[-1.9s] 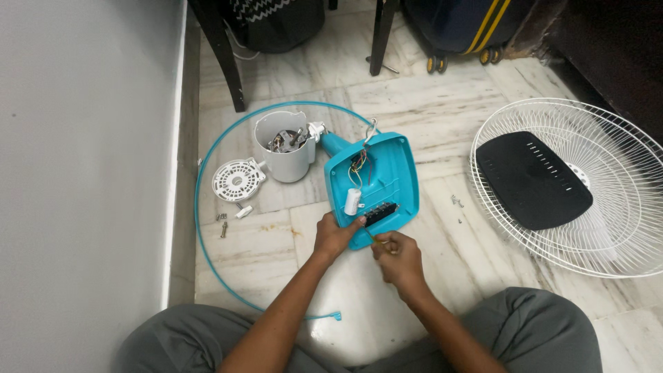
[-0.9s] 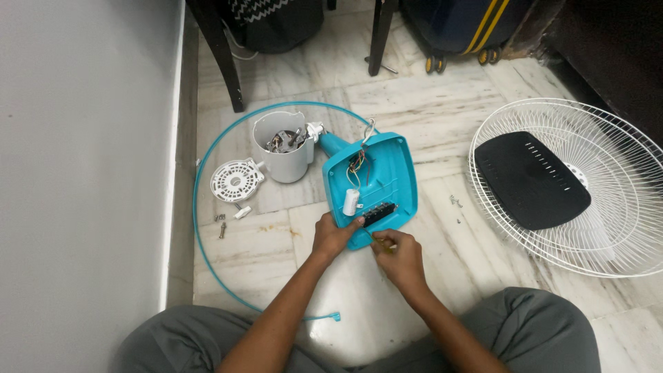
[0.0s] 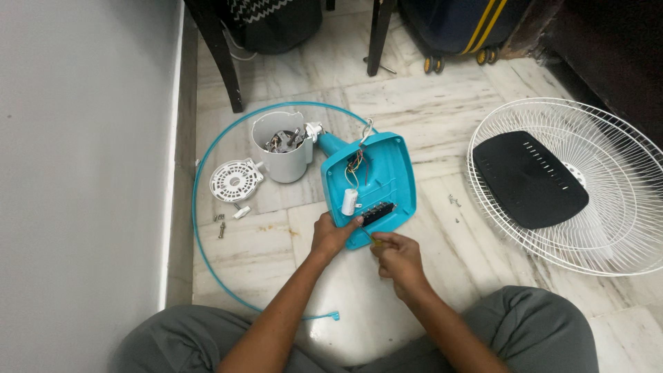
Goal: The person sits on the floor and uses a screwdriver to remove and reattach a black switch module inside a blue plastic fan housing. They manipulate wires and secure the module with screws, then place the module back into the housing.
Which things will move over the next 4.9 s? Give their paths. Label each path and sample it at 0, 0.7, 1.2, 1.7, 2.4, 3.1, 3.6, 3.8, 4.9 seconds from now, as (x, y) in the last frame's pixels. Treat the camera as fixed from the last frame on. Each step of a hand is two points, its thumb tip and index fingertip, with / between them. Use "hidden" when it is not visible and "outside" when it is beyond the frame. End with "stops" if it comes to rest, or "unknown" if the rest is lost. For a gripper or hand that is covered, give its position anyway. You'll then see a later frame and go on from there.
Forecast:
yellow-handled screwdriver: (376, 242) (377, 252) (380, 250) (383, 248) (377, 244) (364, 236) (374, 249) (379, 248) (378, 242)
right hand: (373, 249)/(371, 235) (377, 243)/(368, 245) (378, 254)/(368, 232) (385, 240)/(375, 238) (371, 246)/(377, 245) (376, 254)/(365, 237) (377, 242)/(369, 243) (374, 245)/(369, 234) (387, 250)/(373, 236)

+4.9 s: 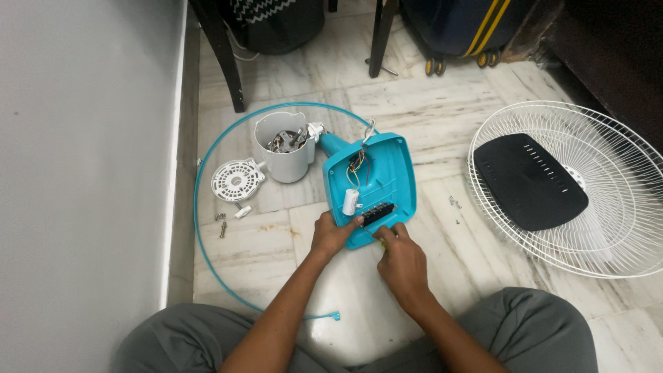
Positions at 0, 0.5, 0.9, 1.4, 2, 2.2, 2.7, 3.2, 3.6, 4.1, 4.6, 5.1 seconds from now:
yellow-handled screwdriver: (382, 242) (389, 232) (390, 231) (443, 218) (487, 235) (488, 235) (398, 232) (394, 231) (393, 228) (394, 227) (398, 231) (395, 224)
left hand: (363, 220)/(351, 223) (363, 218)/(352, 222) (362, 216)/(355, 222) (352, 217)/(342, 220) (340, 215)/(331, 216) (340, 215)/(331, 215) (338, 210)/(328, 204) (337, 210)/(328, 209) (337, 211)/(328, 210) stops
right hand: (391, 250)/(377, 236) (365, 232)/(372, 233) (370, 231)/(372, 228) (426, 223)/(427, 223) (466, 233)/(469, 235) (462, 235)/(472, 236) (397, 241)/(393, 239) (393, 236)/(392, 235) (398, 236)/(393, 234) (400, 234)/(392, 230) (392, 231)/(394, 217) (400, 234)/(395, 226)

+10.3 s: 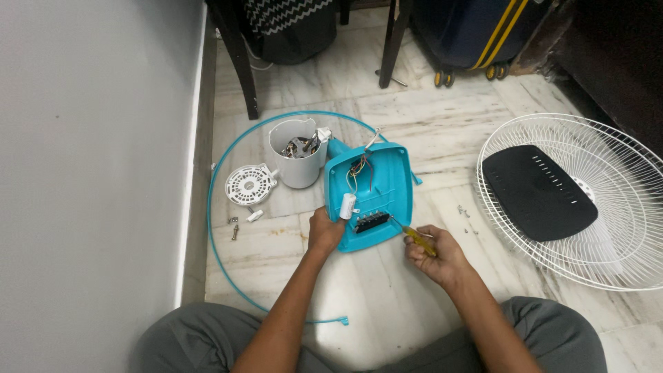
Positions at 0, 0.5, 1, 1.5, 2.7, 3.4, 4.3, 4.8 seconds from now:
yellow-handled screwdriver: (415, 237) (406, 233) (413, 242) (408, 233) (415, 221) (484, 237) (404, 236) (379, 235)
right hand: (416, 229)/(408, 230) (416, 243)/(403, 227) (414, 238)/(402, 231) (417, 242)/(405, 226) (399, 225)/(403, 223) (474, 235)/(473, 244) (383, 237)/(393, 216) (379, 237)/(375, 219)

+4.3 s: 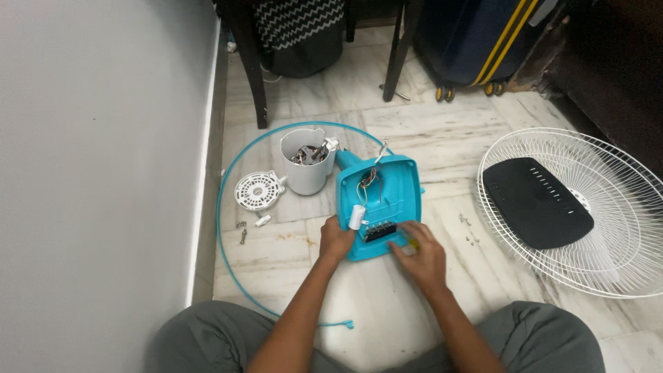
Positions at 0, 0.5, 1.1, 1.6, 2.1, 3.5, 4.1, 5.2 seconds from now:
yellow-handled screwdriver: (411, 243) (387, 242) (389, 250) (395, 254) (423, 248) (443, 210) (442, 217) (456, 231)
black switch module with white buttons: (380, 232) (379, 233) (382, 238) (388, 245) (404, 235) (404, 207) (408, 203) (429, 239)
left hand: (359, 221)/(350, 221) (361, 220)/(351, 226) (361, 221)/(350, 228) (361, 225)/(351, 222) (344, 237)/(328, 225) (397, 218)/(392, 194) (400, 216)/(392, 185) (405, 234)/(399, 224)
right hand: (391, 244)/(400, 224) (386, 244)/(383, 227) (391, 253)/(387, 234) (398, 259)/(394, 239) (407, 243)/(410, 232) (421, 207)/(416, 198) (422, 208)/(425, 187) (435, 246)/(435, 238)

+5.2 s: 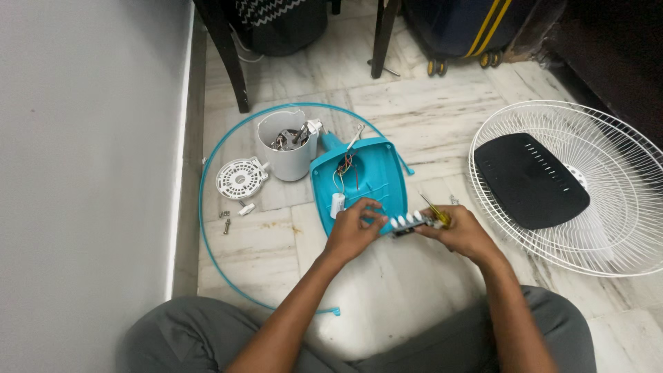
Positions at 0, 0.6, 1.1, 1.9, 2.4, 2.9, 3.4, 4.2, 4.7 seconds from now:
yellow-handled screwdriver: (439, 214) (431, 229) (434, 224) (371, 222) (380, 214) (474, 227) (465, 225) (456, 217) (384, 219)
black switch module with white buttons: (410, 224) (401, 246) (408, 240) stops
white cylindrical capacitor: (338, 205) (338, 205) (338, 205) (337, 200) (350, 210) (353, 211) (348, 212) (339, 200) (336, 190)
left hand: (385, 219)/(379, 209) (365, 214)/(365, 208) (358, 206)/(357, 208) (335, 209)/(320, 187) (341, 208)/(317, 182) (330, 204)/(308, 179) (355, 218)/(336, 208) (347, 206)/(335, 201) (339, 197)/(331, 186)
right hand: (417, 231)/(418, 222) (416, 239)/(418, 241) (422, 223)/(433, 226) (361, 223)/(362, 211) (368, 215)/(368, 206) (461, 225)/(466, 221) (455, 226)/(460, 222) (440, 203)/(443, 199) (363, 215)/(364, 208)

